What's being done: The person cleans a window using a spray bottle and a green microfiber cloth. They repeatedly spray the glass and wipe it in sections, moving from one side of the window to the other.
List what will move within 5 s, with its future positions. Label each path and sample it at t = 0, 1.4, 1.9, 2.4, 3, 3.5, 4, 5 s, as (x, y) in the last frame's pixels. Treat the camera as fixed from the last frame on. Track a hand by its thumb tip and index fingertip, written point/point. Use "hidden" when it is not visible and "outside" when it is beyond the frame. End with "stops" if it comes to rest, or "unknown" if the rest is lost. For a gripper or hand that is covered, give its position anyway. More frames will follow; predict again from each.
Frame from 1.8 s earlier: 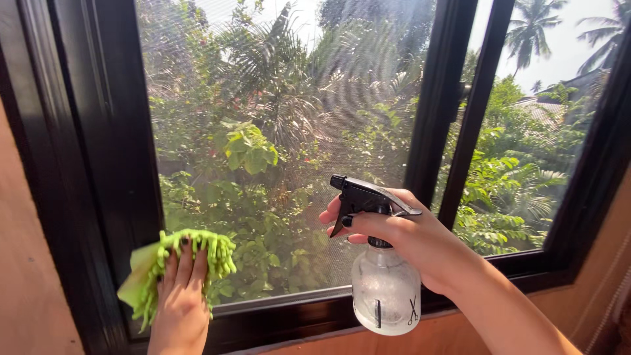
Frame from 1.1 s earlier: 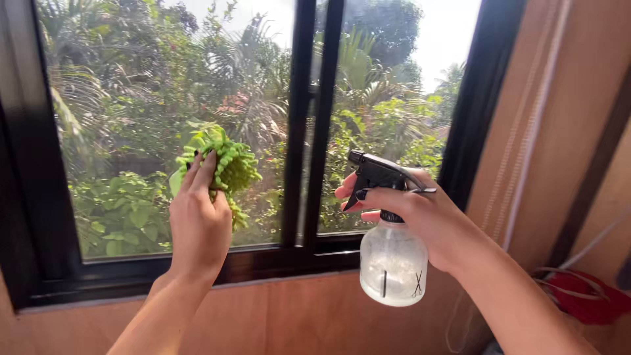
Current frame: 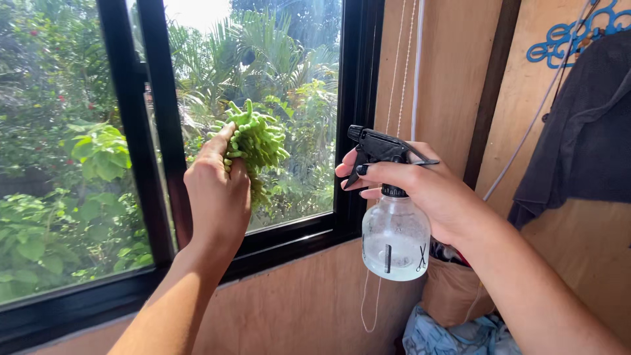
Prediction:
green microfiber cloth: (248, 146) (228, 111) (282, 168) (243, 82) (280, 162) (295, 74) (313, 149) (328, 116)
clear spray bottle with black trigger: (393, 212) (358, 151) (360, 154) (361, 161) (363, 157) (368, 152) (376, 157) (403, 155)
left hand: (233, 158)/(231, 125) (253, 121)/(230, 88) (292, 191)/(303, 162) (269, 102)/(259, 62) (290, 176)/(298, 147) (306, 92)/(314, 60) (317, 167)/(332, 143) (338, 131)/(347, 110)
right hand: (368, 170)/(349, 163) (336, 124)/(330, 134) (341, 125)/(334, 133) (339, 132)/(332, 140) (344, 130)/(336, 136) (352, 124)/(343, 130) (360, 129)/(350, 136) (383, 130)/(378, 138)

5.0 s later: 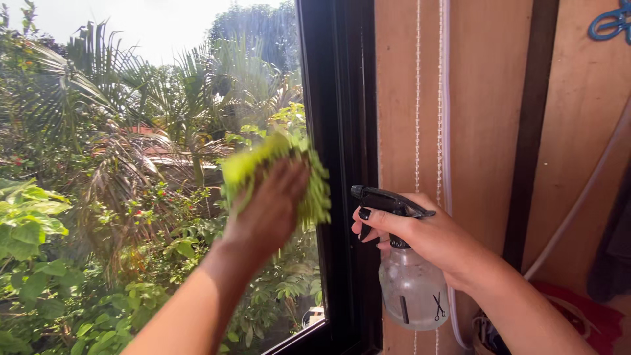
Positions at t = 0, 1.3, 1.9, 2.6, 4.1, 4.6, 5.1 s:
green microfiber cloth: (276, 179) (324, 165) (315, 303) (318, 313) (269, 341) outside (290, 352)
clear spray bottle with black trigger: (408, 262) (478, 305) (491, 332) (468, 339) outside outside outside
left hand: (294, 204)/(307, 165) (336, 190)/(345, 149) (330, 308)/(344, 270) (325, 339)/(337, 304) outside/(291, 327) outside outside/(311, 342)
right hand: (364, 214)/(358, 225) (432, 246)/(418, 254) (440, 271)/(429, 278) (419, 282)/(408, 290) (378, 329)/(373, 342) outside outside

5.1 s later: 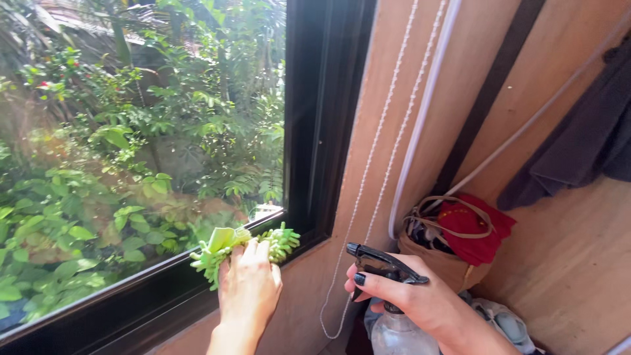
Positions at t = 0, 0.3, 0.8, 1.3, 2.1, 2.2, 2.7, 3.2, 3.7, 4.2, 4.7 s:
green microfiber cloth: (244, 250) (158, 295) (114, 312) (256, 227) (335, 225) (384, 233) outside hidden hidden hidden hidden
clear spray bottle with black trigger: (399, 320) (369, 316) (355, 294) (401, 285) outside outside hidden hidden hidden hidden hidden
left hand: (273, 266)/(266, 242) (196, 312)/(186, 283) (138, 307)/(132, 290) (278, 242)/(281, 230) (323, 217)/(324, 206) (382, 216)/(391, 215) outside unknown
right hand: (360, 272)/(352, 276) (328, 275)/(321, 279) (323, 286)/(320, 288) (376, 279)/(370, 280) (572, 322)/(541, 307) outside/(603, 338) unknown

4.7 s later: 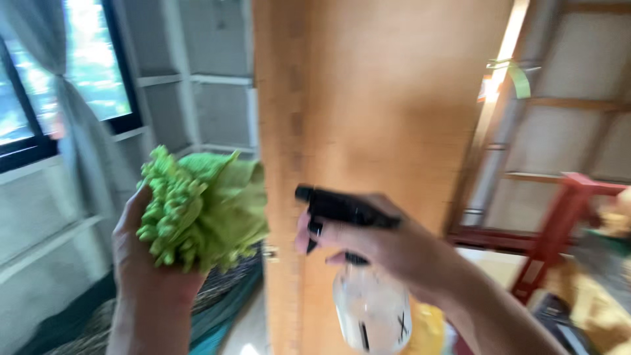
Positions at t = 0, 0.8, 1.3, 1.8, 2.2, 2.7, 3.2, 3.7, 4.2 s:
green microfiber cloth: (202, 210) outside outside outside outside outside outside outside outside
clear spray bottle with black trigger: (367, 278) outside outside outside outside outside outside outside outside
left hand: (144, 186)/(173, 172) outside outside outside outside outside outside outside outside
right hand: (316, 229)/(303, 230) outside outside outside outside outside outside outside outside

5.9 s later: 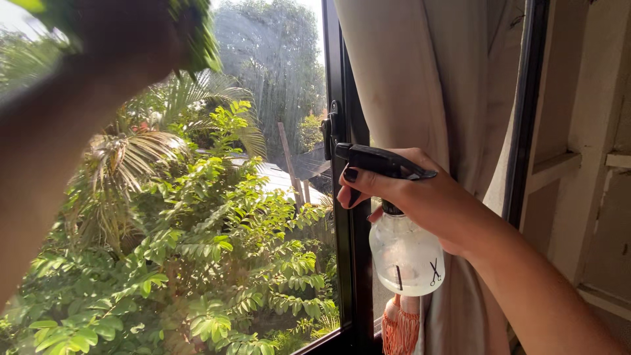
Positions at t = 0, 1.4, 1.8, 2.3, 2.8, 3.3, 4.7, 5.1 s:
green microfiber cloth: (128, 30) (255, 7) (236, 140) outside outside outside (199, 203) (277, 328)
clear spray bottle with black trigger: (402, 227) (415, 229) (377, 238) (292, 248) (208, 284) (191, 343) outside outside
left hand: (190, 19)/(164, 4) (276, 16)/(271, 0) (263, 167)/(272, 120) outside (64, 327)/(12, 280) (28, 323)/outside (249, 222)/(225, 166) (291, 347)/(310, 297)
right hand: (349, 175)/(345, 197) (360, 174)/(352, 198) (317, 185)/(311, 196) (230, 196)/(224, 208) (140, 237)/(145, 246) (120, 291)/(128, 303) (315, 318)/(309, 336) (365, 331)/outside

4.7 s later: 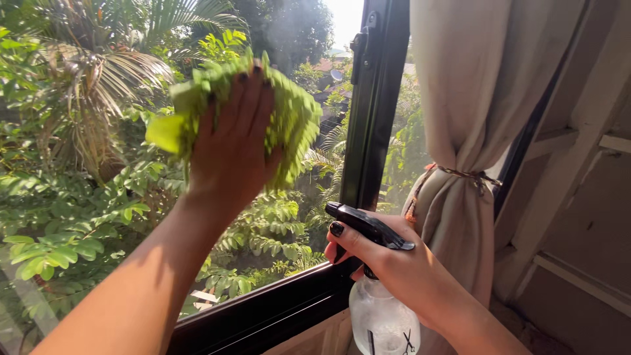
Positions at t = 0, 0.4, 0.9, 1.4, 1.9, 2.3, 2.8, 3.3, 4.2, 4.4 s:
green microfiber cloth: (237, 120) (289, 247) (332, 165) (167, 308) (225, 304) (246, 312) outside outside (206, 343) outside
clear spray bottle with black trigger: (381, 294) (429, 308) (471, 314) (431, 321) (431, 331) (422, 337) outside outside (556, 333) (535, 322)
left hand: (279, 147)/(266, 88) (300, 264)/(320, 225) (360, 190)/(356, 155) (210, 296)/(206, 251) (263, 304)/(245, 265) (261, 329)/(269, 298) outside/(151, 349) outside (241, 348)/(242, 329) (279, 323)/(275, 303)
right hand: (342, 226)/(332, 243) (384, 239)/(375, 261) (425, 246)/(412, 262) (388, 259)/(377, 273) (384, 272)/(375, 288) (374, 278)/(367, 296) (312, 313)/(304, 324) (302, 333)/(296, 344) (503, 264)/(490, 280) (491, 261)/(478, 277)

